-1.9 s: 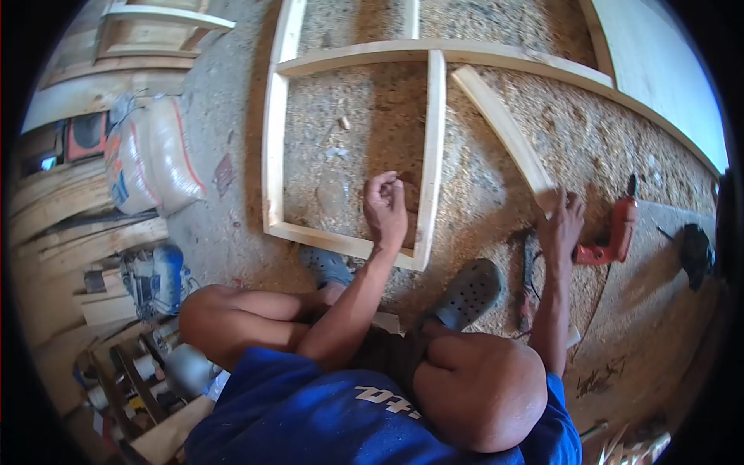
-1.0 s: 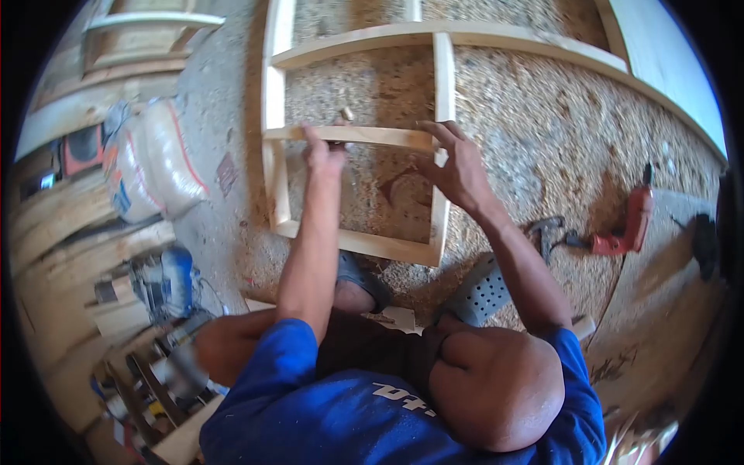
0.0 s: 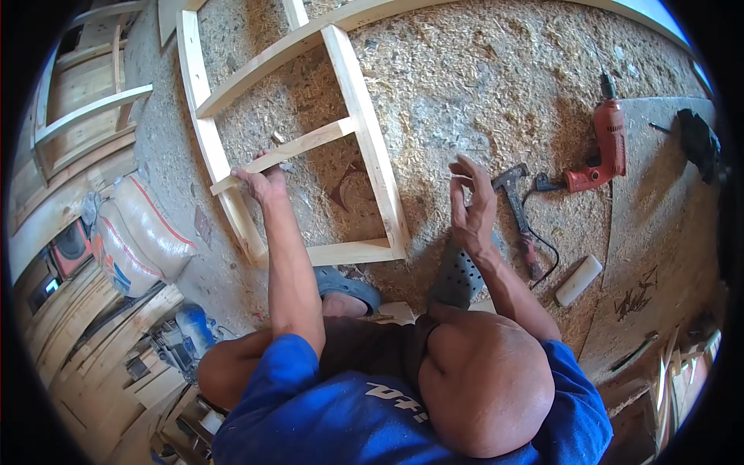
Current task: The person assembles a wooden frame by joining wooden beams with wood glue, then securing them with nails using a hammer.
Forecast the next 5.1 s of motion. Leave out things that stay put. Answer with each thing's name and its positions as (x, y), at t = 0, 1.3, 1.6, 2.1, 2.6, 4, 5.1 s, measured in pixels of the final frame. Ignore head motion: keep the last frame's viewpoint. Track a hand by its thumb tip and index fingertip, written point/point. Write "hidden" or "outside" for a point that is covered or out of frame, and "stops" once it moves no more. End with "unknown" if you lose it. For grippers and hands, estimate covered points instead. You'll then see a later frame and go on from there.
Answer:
short wooden beam: (285, 151) (380, 143) (386, 146) (348, 161) (470, 169) (298, 174) (277, 152)
white glue bottle with green nozzle: (578, 281) (660, 220) (653, 220) (662, 218) hidden (603, 271) (603, 271)
left hand: (228, 176)/(251, 157) (285, 127)/(316, 134) (294, 128)/(324, 135) (261, 120)/(285, 121) (442, 214)/(439, 175) (238, 199)/(260, 174) (234, 164)/(255, 146)
right hand: (457, 182)/(460, 156) (679, 208)/(683, 161) (676, 213)/(673, 169) (684, 212)/(683, 176) unknown

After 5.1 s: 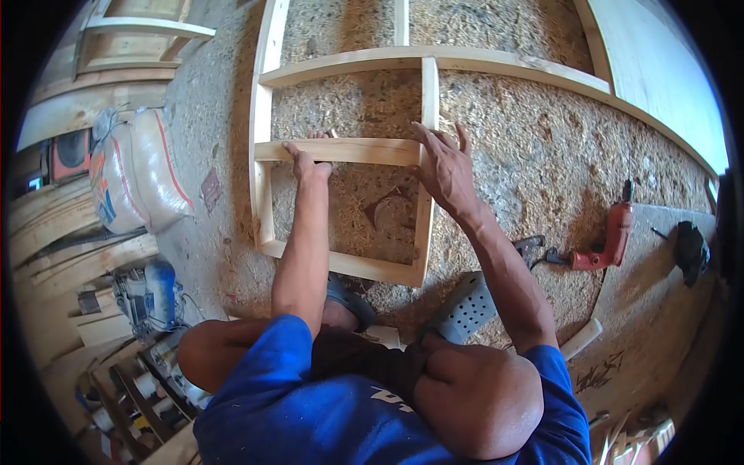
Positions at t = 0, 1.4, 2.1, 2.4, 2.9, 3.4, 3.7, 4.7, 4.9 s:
claw hammer with red and black handle: (529, 262) (526, 282) (510, 219) (448, 197) (470, 194) (444, 191) (458, 193) (461, 178) (470, 140)
left hand: (282, 143)/(306, 135) (403, 177)/(384, 143) (404, 168)/(388, 135) (402, 166)/(388, 135) (407, 173)/(387, 136) (402, 172)/(390, 142) (401, 168)/(391, 140) (390, 155)/(388, 143) (385, 161)/(382, 141)
right hand: (414, 168)/(418, 123) (520, 296)/(532, 281) (502, 234)/(524, 200) (446, 205)/(456, 168) (465, 209)/(483, 169) (454, 206)/(450, 167) (459, 212)/(459, 175) (464, 183)/(466, 145) (463, 134)/(455, 134)

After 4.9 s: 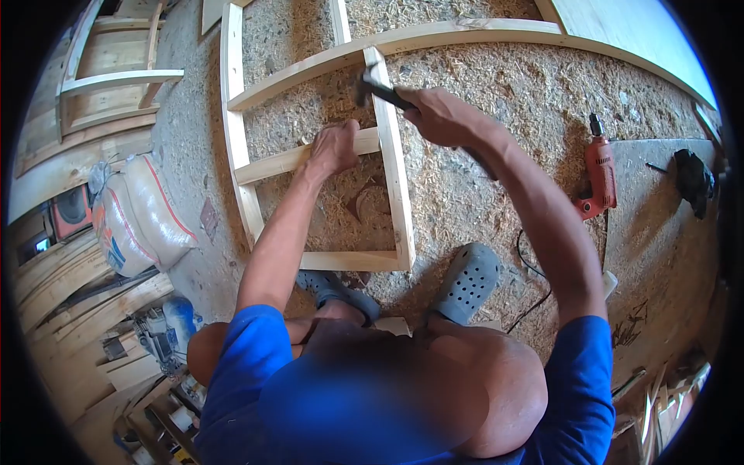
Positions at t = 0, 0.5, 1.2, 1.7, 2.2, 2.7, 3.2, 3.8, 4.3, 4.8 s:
short wooden beam: (305, 157) (306, 156) (314, 153) (321, 153) (323, 155) (316, 157) (302, 158) (322, 156) (333, 160) (337, 159)
claw hammer with red and black handle: (423, 114) (421, 117) (421, 96) (471, 125) (510, 142) (535, 179) (512, 222) (506, 223) stops
left hand: (353, 155)/(346, 137) (352, 151)/(346, 149) (237, 180)/(255, 171) (234, 170)/(246, 170) (239, 172)/(248, 168) (240, 169)/(248, 178) (382, 140)/(364, 139) (373, 135)/(359, 138) (378, 137)/(377, 135) (374, 133)/(368, 138)
right hand: (409, 109)/(404, 110) (409, 120)/(399, 113) (392, 108)/(375, 79) (443, 131)/(438, 96) (490, 148)/(491, 112) (516, 178)/(524, 145) (505, 216)/(514, 194) (510, 236)/(521, 219) (607, 323)/(614, 320) (617, 337)/(620, 334)

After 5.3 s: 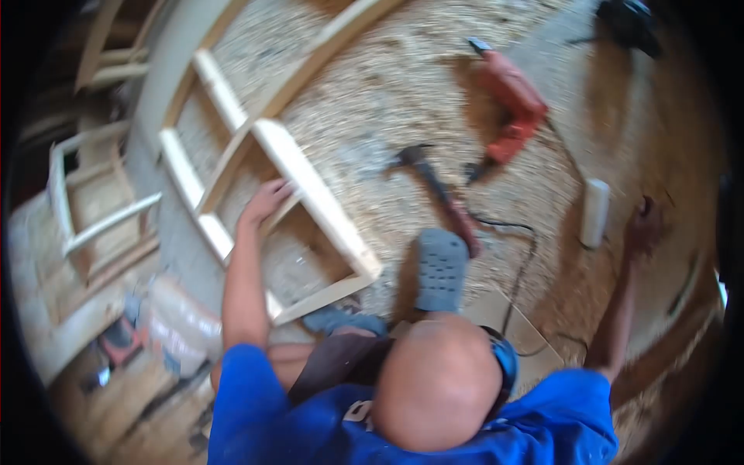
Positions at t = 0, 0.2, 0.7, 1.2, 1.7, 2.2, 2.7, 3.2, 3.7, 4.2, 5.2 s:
short wooden beam: (270, 221) (267, 221) (260, 223) (258, 225) stops
claw hammer with red and black handle: (443, 198) (443, 198) (443, 198) (443, 198) (450, 196) (314, 140) (297, 139) (400, 181) (416, 170) (409, 164) (412, 175)
left hand: (292, 188)/(292, 185) (296, 187)/(290, 194) (297, 186)/(294, 191) (299, 192)/(293, 192) (302, 203)/(289, 180) (288, 220)/(267, 205) (290, 219)/(266, 207) (297, 192)/(289, 197) stops
right hand: (639, 207)/(642, 201) (494, 153)/(491, 145) (316, 172)/(320, 170) (329, 161)/(334, 152) (444, 205)/(452, 189) (311, 148)/(291, 139) (285, 149)/(278, 152) (387, 188)/(390, 160) (394, 180)/(402, 152) (393, 170)/(401, 139) (390, 185)/(401, 160)

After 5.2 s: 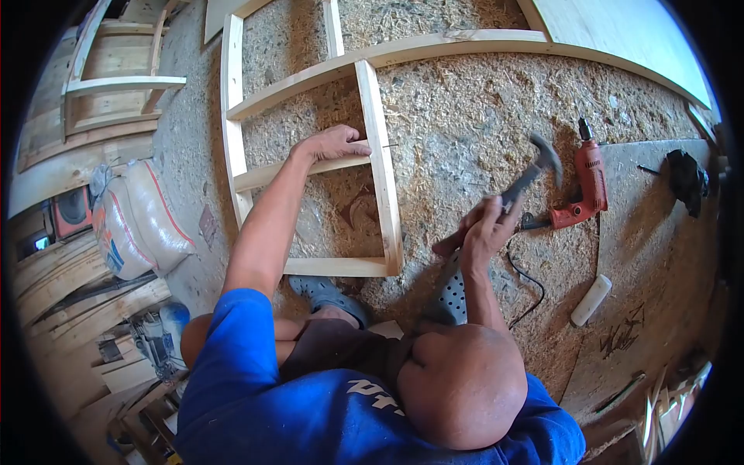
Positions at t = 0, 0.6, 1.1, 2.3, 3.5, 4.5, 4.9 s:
claw hammer with red and black handle: (502, 202) (499, 208) (415, 215) (522, 210) (502, 196) (399, 218) (413, 210)
left hand: (372, 153)/(352, 152) (369, 169)/(358, 153) (365, 174)/(355, 151) (367, 171)/(345, 155) (361, 173)/(335, 154) stops
right hand: (488, 201)/(502, 185) (480, 202)/(488, 188) (431, 214)/(441, 196) (510, 194)/(506, 186) (478, 185)/(471, 186) (396, 205)/(399, 209) (405, 204)/(406, 203)

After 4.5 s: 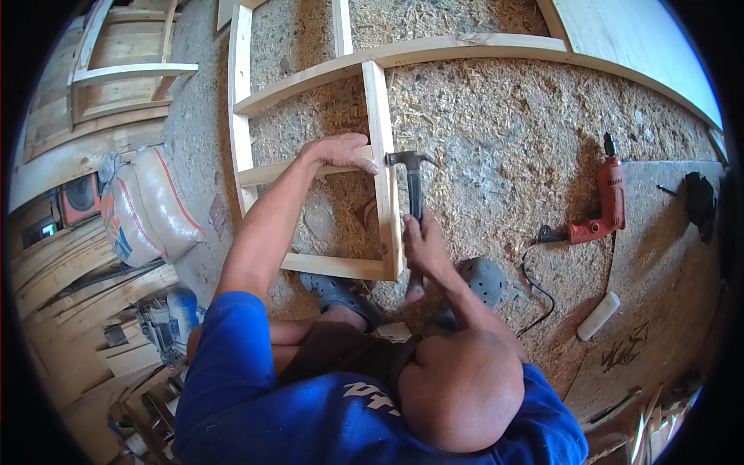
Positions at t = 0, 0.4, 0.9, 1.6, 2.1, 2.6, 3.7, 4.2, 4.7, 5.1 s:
short wooden beam: (305, 166) (305, 167) (306, 168) (315, 171) (337, 182) (336, 185) (323, 180) (330, 171) (314, 171) (315, 170)
claw hammer with red and black handle: (416, 223) (431, 215) (419, 217) (458, 230) stops
left hand: (379, 175)/(354, 154) (377, 173)/(358, 155) (376, 172)/(360, 154) (364, 169)/(371, 151) (376, 171)/(378, 153) (377, 171)/(380, 152) (363, 166)/(365, 149) (378, 175)/(375, 155) (369, 176)/(361, 156) (382, 143)/(381, 129)
right hand: (415, 212)/(417, 216) (424, 211)/(424, 209) (413, 216)/(417, 220) (461, 243)/(465, 239) (613, 350)/(614, 350) (636, 331)/(634, 335) (628, 338)/(645, 340) (631, 341)/(634, 350) (566, 218)/(565, 211) (409, 160)/(407, 163)

